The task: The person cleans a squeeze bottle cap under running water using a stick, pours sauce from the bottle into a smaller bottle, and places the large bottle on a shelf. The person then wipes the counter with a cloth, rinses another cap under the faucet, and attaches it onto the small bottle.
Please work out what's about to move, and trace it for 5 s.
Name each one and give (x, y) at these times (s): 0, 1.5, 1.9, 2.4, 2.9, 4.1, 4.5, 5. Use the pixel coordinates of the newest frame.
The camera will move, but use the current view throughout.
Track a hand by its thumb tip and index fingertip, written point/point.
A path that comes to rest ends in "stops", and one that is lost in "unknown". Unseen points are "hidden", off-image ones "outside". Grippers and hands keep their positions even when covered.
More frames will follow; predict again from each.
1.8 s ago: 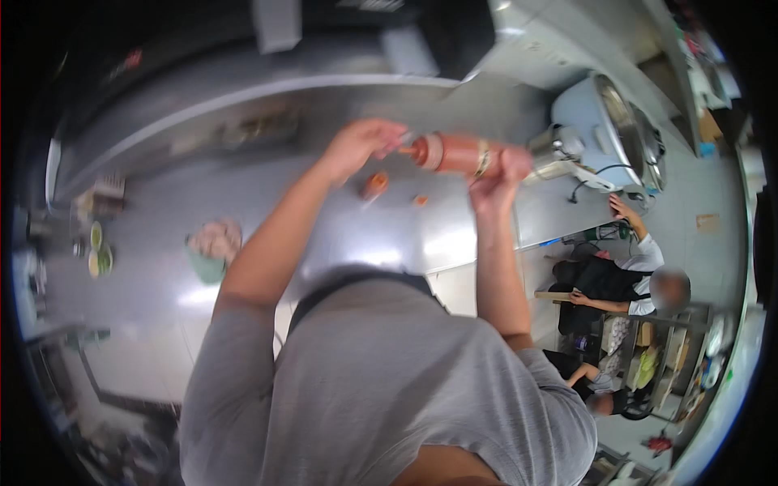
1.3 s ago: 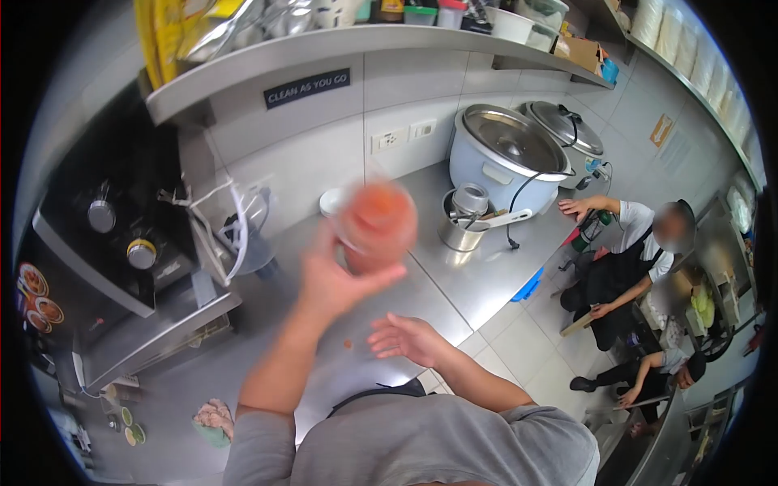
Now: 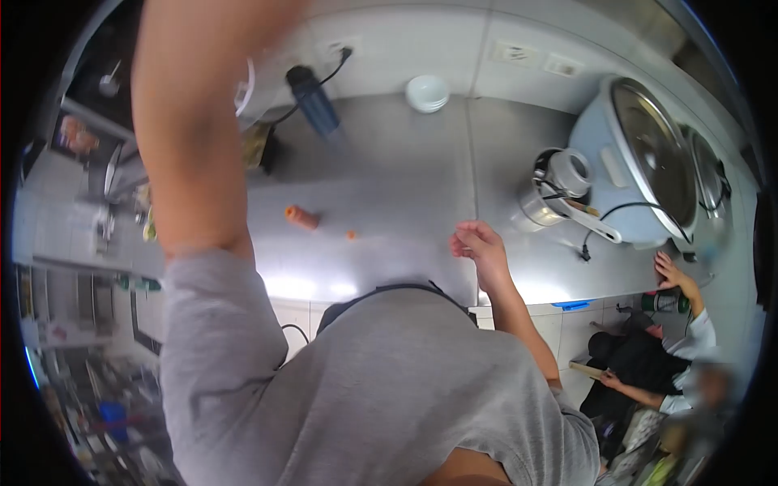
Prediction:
small sauce bottle: (301, 217) (155, 348) (159, 332) (153, 289) (138, 310) (105, 360) (87, 339) (81, 332)
green and pink cloth: hidden (191, 251) (249, 236) (384, 246) (187, 240) hidden hidden hidden
left hand: (397, 188)/(468, 65) (162, 343)/(157, 341) (164, 331)/(159, 322) (158, 290)/(154, 284) (140, 307)/(139, 305) (108, 356)/(105, 357) (91, 339)/(88, 337) (83, 331)/(82, 330)
right hand: (447, 233)/(446, 226) (171, 262)/(171, 258) (232, 235)/(232, 230) (384, 235)/(394, 240) (173, 248)/(172, 241) (88, 316)/(88, 316) (100, 296)/(101, 296) (82, 295)/(83, 293)

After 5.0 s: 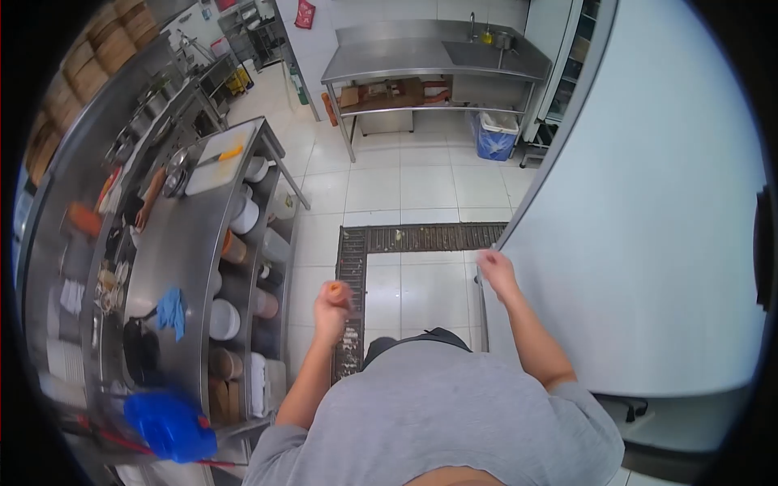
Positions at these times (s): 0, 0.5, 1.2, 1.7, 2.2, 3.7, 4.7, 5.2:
small sauce bottle: (337, 293) (347, 134) (377, 65) (403, 44) (432, 48) stops
left hand: (345, 314)/(344, 291) (353, 147)/(353, 133) (381, 70)/(382, 64) (407, 48)/(405, 42) (437, 49)/(430, 48) stops
right hand: (478, 260)/(480, 256) (486, 257)/(491, 259) (507, 123)/(510, 126) (486, 66)/(488, 66) (477, 42)/(480, 37) (472, 50)/(471, 52) stops

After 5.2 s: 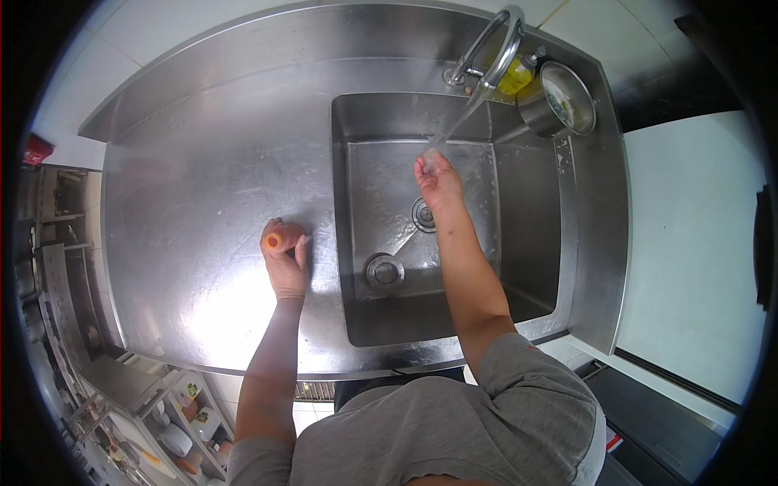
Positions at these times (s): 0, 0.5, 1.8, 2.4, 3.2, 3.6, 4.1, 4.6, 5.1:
small nozzle cap: (430, 157) (430, 156) (428, 163) (296, 227) (264, 248) (270, 243) (260, 250) (264, 246) (268, 240)
right hand: (438, 152)/(431, 152) (438, 153)/(429, 152) (434, 159)/(427, 161) (315, 225)/(297, 216) (269, 254)/(260, 242) (274, 265)/(265, 218) (271, 266)/(249, 231) (276, 259)/(270, 229) (262, 251)/(277, 230)

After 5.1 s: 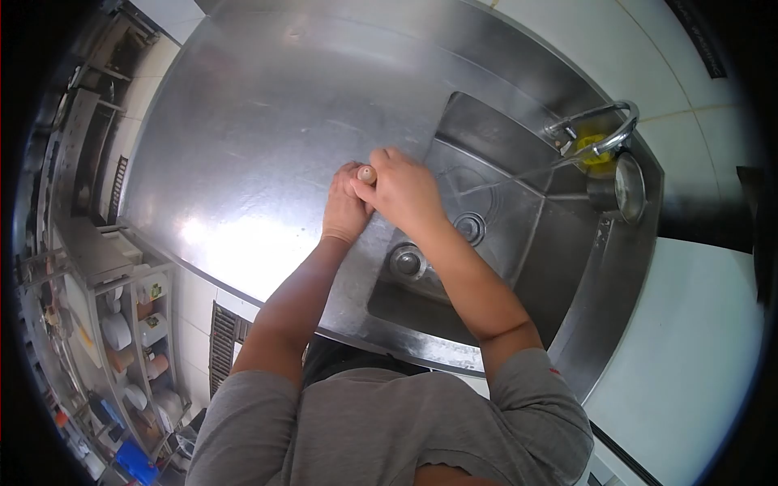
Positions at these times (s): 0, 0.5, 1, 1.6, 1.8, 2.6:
small sauce bottle: (366, 180) (381, 187) (549, 165) (406, 290) (358, 310) (269, 477)
small nozzle cap: (366, 174) (389, 187) (540, 127) (410, 290) (359, 307) (265, 477)
chrome faucet handle: (559, 137) (559, 137) (580, 137) (563, 137) (563, 137) hidden
left hand: (373, 190)/(366, 168) (394, 195)/(383, 171) (565, 173)/(551, 161) (413, 300)/(412, 281) (371, 323)/(364, 303) (269, 473)/(269, 472)
right hand: (354, 180)/(379, 170) (416, 181)/(428, 168) (585, 158)/(581, 144) (566, 179)/(559, 165) (479, 265)/(478, 250) (240, 359)/(234, 351)

